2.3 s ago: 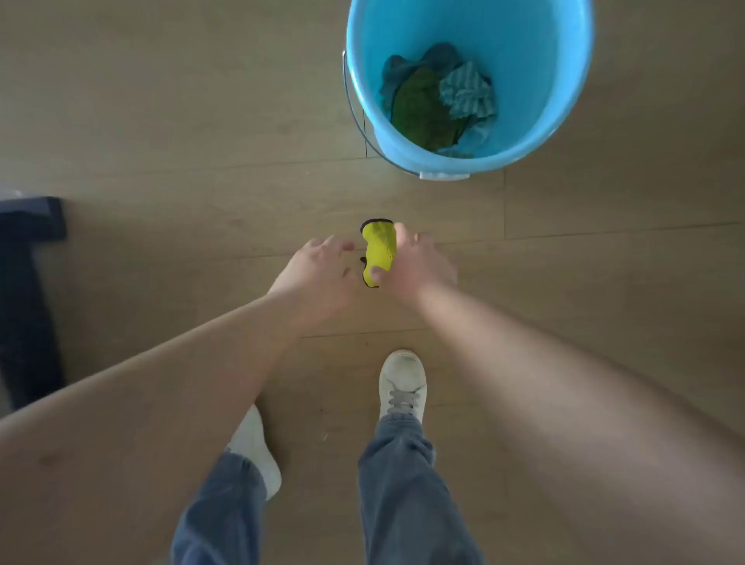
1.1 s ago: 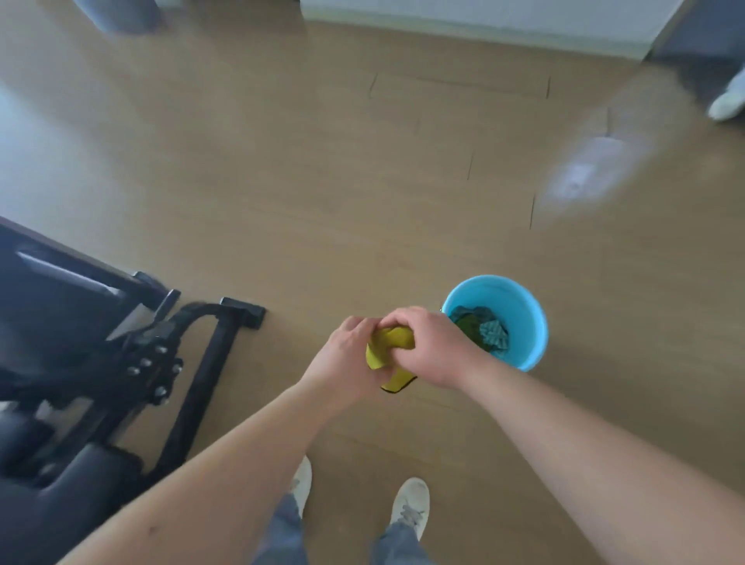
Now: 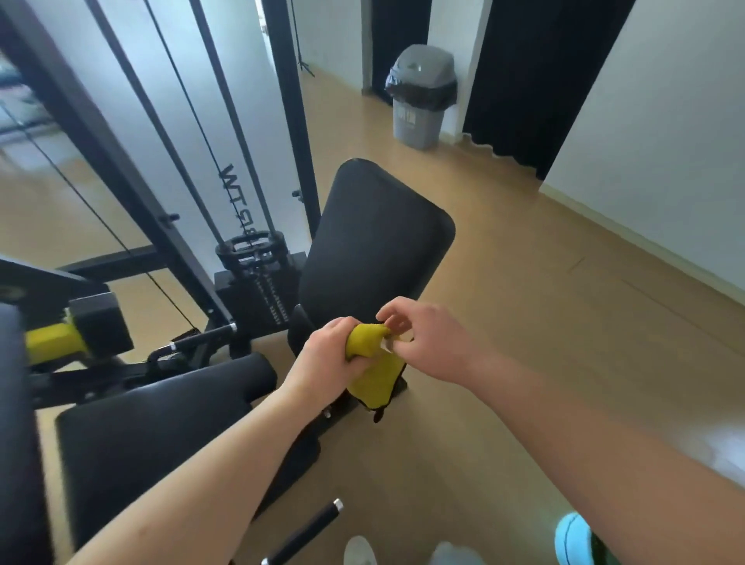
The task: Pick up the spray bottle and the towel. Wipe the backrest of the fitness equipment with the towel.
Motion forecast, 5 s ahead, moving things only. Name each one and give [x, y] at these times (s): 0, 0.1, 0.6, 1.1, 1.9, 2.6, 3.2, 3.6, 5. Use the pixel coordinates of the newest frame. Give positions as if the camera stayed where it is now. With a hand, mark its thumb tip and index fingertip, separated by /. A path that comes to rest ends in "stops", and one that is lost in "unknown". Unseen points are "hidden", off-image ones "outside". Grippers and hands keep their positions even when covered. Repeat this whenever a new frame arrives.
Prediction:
yellow towel: [374, 367] [363, 360] [332, 308] [310, 279] [279, 277] [300, 298] [332, 222] [368, 238] [360, 256]
white and teal spray bottle: [387, 347] [374, 339] [363, 335] [349, 309] [336, 289] [336, 299] [364, 277] [401, 277] [391, 304]
left hand: [376, 354]/[371, 335] [359, 345]/[356, 328] [330, 288]/[327, 287] [279, 247]/[283, 255] [274, 261]/[272, 253] [326, 250]/[324, 261] [321, 209]/[309, 193] [366, 223]/[362, 217] [347, 227]/[346, 224]
right hand: [387, 335]/[378, 319] [379, 339]/[371, 324] [340, 330]/[326, 302] [336, 327]/[334, 271] [320, 294]/[346, 263] [305, 293]/[323, 235] [340, 236]/[362, 210] [379, 236]/[391, 219] [381, 257]/[396, 249]

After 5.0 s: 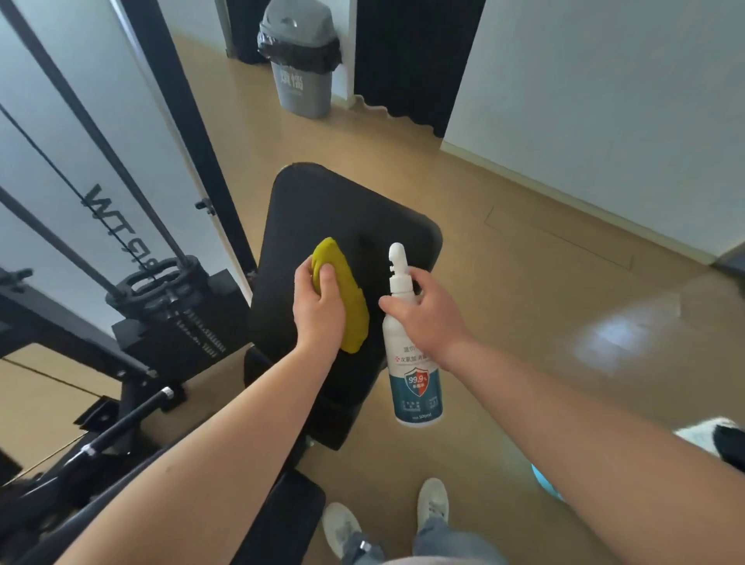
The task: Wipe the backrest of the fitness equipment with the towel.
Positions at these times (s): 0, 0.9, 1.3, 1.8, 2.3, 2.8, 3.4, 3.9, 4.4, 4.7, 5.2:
yellow towel: [345, 294] [375, 260] [344, 236] [374, 243] [314, 211] [302, 188] [334, 206] [324, 190] [392, 236] [351, 239] [281, 256]
white and teal spray bottle: [409, 350] [428, 328] [413, 323] [424, 315] [383, 301] [423, 313] [435, 310] [430, 306] [459, 297] [429, 307] [376, 334]
left hand: [323, 262]/[314, 255] [403, 283]/[385, 234] [372, 241]/[352, 212] [395, 269]/[392, 229] [334, 221]/[317, 187] [322, 177]/[312, 162] [350, 193]/[342, 176] [354, 179]/[353, 186] [431, 250]/[427, 224] [366, 239]/[338, 209] [255, 233]/[255, 231]
right hand: [381, 295]/[393, 279] [395, 280]/[398, 257] [388, 274]/[394, 245] [396, 268]/[398, 221] [349, 253]/[345, 235] [394, 265]/[386, 242] [405, 265]/[396, 238] [401, 261]/[394, 230] [442, 250]/[435, 224] [411, 262]/[407, 230] [334, 286]/[340, 264]

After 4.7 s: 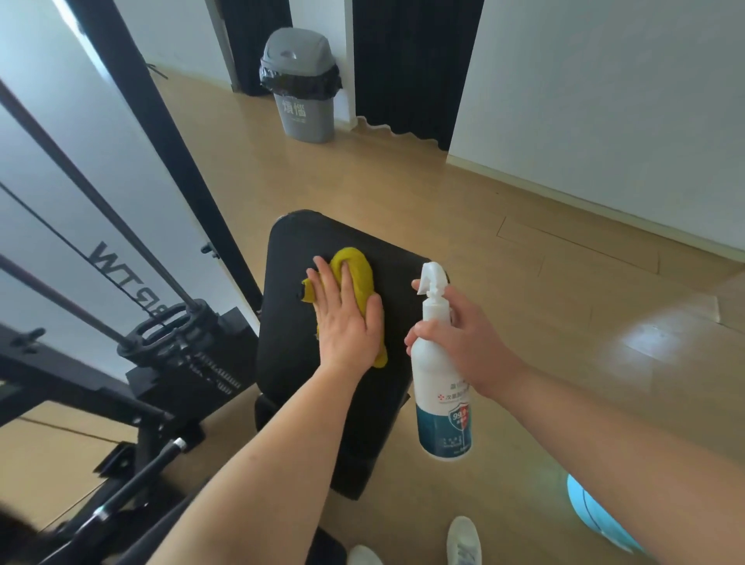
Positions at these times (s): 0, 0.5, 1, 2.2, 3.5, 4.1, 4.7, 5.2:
yellow towel: [353, 291] [280, 315] [262, 357] [395, 374] [284, 293] [372, 346] [330, 287] [333, 272]
white and teal spray bottle: [440, 375] [384, 401] [330, 398] [507, 426] [430, 383] [489, 377] [453, 388] [494, 402]
left hand: [369, 291]/[338, 260] [251, 296]/[252, 290] [225, 331]/[234, 324] [420, 367]/[387, 339] [291, 270]/[263, 259] [433, 351]/[397, 314] [340, 264]/[306, 238] [366, 255]/[340, 229]
right hand: [416, 326]/[411, 287] [336, 351]/[341, 324] [282, 348]/[297, 336] [441, 382]/[437, 365] [362, 351]/[358, 333] [419, 337]/[413, 324] [388, 348]/[385, 332] [436, 352]/[436, 336]

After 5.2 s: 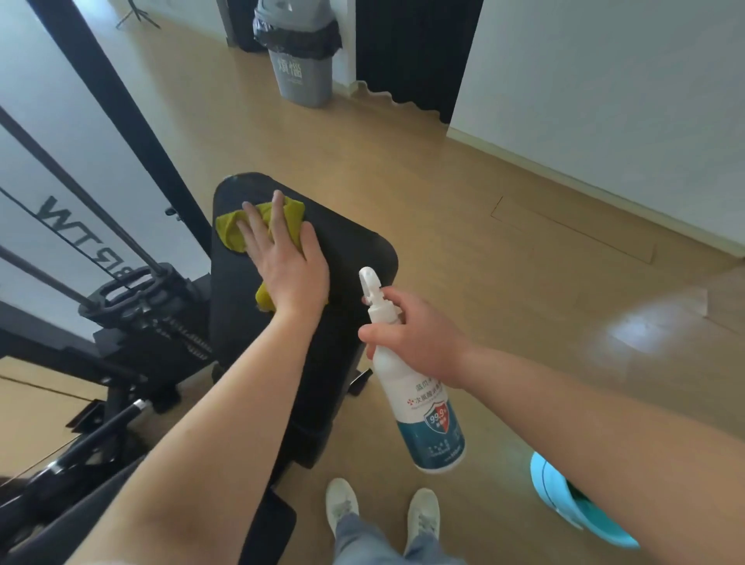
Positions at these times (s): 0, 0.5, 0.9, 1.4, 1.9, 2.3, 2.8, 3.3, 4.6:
yellow towel: [268, 239] [328, 303] [342, 355] [251, 371] [197, 373] [198, 369] [227, 393] [256, 411] [262, 318]
white and teal spray bottle: [414, 382] [433, 386] [402, 404] [332, 396] [286, 376] [279, 387] [321, 422] [371, 469] [386, 433]
left hand: [303, 222]/[278, 193] [375, 331]/[372, 285] [353, 349]/[337, 312] [248, 354]/[226, 325] [182, 341]/[172, 326] [184, 337]/[172, 323] [203, 363]/[197, 346] [230, 382]/[216, 359] [280, 315]/[248, 298]
right hand: [360, 327]/[363, 311] [379, 330]/[378, 313] [347, 349]/[345, 326] [267, 348]/[277, 339] [230, 355]/[244, 331] [224, 360]/[240, 341] [260, 390]/[276, 376] [311, 431]/[323, 423] [341, 388]/[345, 378]

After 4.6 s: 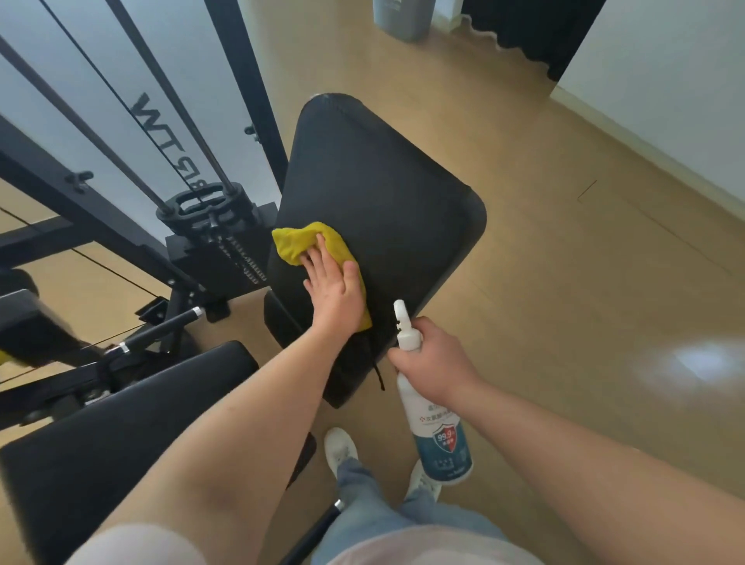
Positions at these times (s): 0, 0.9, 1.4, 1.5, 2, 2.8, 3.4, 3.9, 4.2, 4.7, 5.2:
yellow towel: [326, 259] [331, 268] [294, 213] [304, 225] [348, 273] [373, 322] [324, 212] [393, 293] [406, 286] [425, 328] [319, 342]
white and teal spray bottle: [431, 404] [400, 363] [389, 363] [394, 363] [404, 345] [408, 335] [416, 340] [437, 350] [467, 375] [501, 413] [414, 409]
left hand: [344, 260]/[315, 234] [379, 297]/[350, 253] [300, 191]/[289, 202] [319, 209]/[310, 220] [364, 273]/[344, 252] [402, 320]/[382, 310] [304, 175]/[298, 183] [435, 316]/[423, 309] [421, 296]/[410, 264] [437, 307]/[420, 283] [318, 307]/[314, 304]
right hand: [394, 348]/[399, 339] [349, 314]/[352, 304] [340, 316]/[346, 306] [344, 317]/[349, 306] [362, 296]/[366, 285] [363, 284]/[369, 267] [373, 285]/[377, 269] [390, 295]/[391, 270] [410, 314]/[415, 292] [442, 347]/[449, 340] [364, 353]/[370, 336]

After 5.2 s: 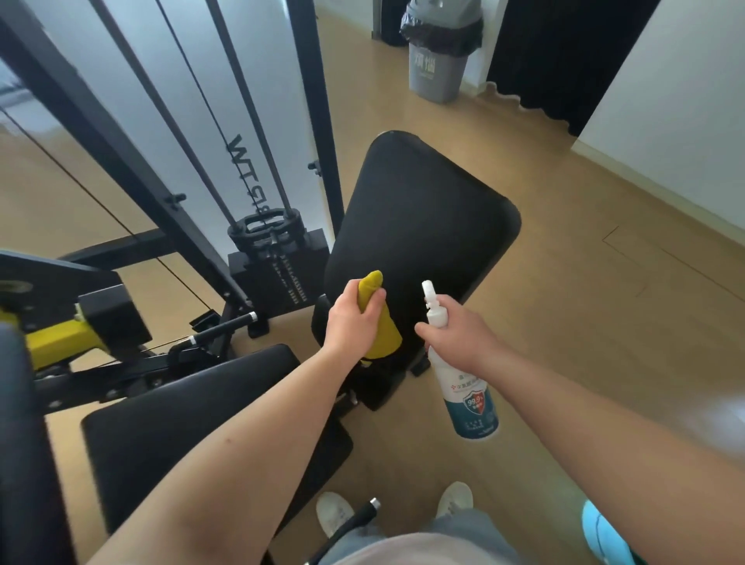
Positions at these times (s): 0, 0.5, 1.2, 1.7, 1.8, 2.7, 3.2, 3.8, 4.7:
yellow towel: [378, 317] [313, 304] [300, 305] [313, 334] [318, 338] [389, 347] [394, 349] [385, 287] [339, 272]
white and teal spray bottle: [460, 372] [369, 349] [367, 349] [390, 399] [394, 408] [436, 404] [434, 393] [412, 380] [387, 353]
left hand: [380, 286]/[375, 287] [309, 275]/[307, 276] [291, 278]/[288, 278] [312, 306]/[300, 302] [322, 313]/[306, 305] [396, 359]/[378, 330] [396, 346]/[378, 328] [382, 272]/[369, 267] [340, 258]/[321, 257]
right hand: [418, 323]/[422, 312] [337, 310]/[346, 295] [334, 316]/[345, 306] [355, 361]/[366, 355] [359, 367]/[371, 357] [411, 362]/[415, 353] [405, 356]/[406, 340] [387, 344]/[395, 321] [367, 325]/[370, 303]

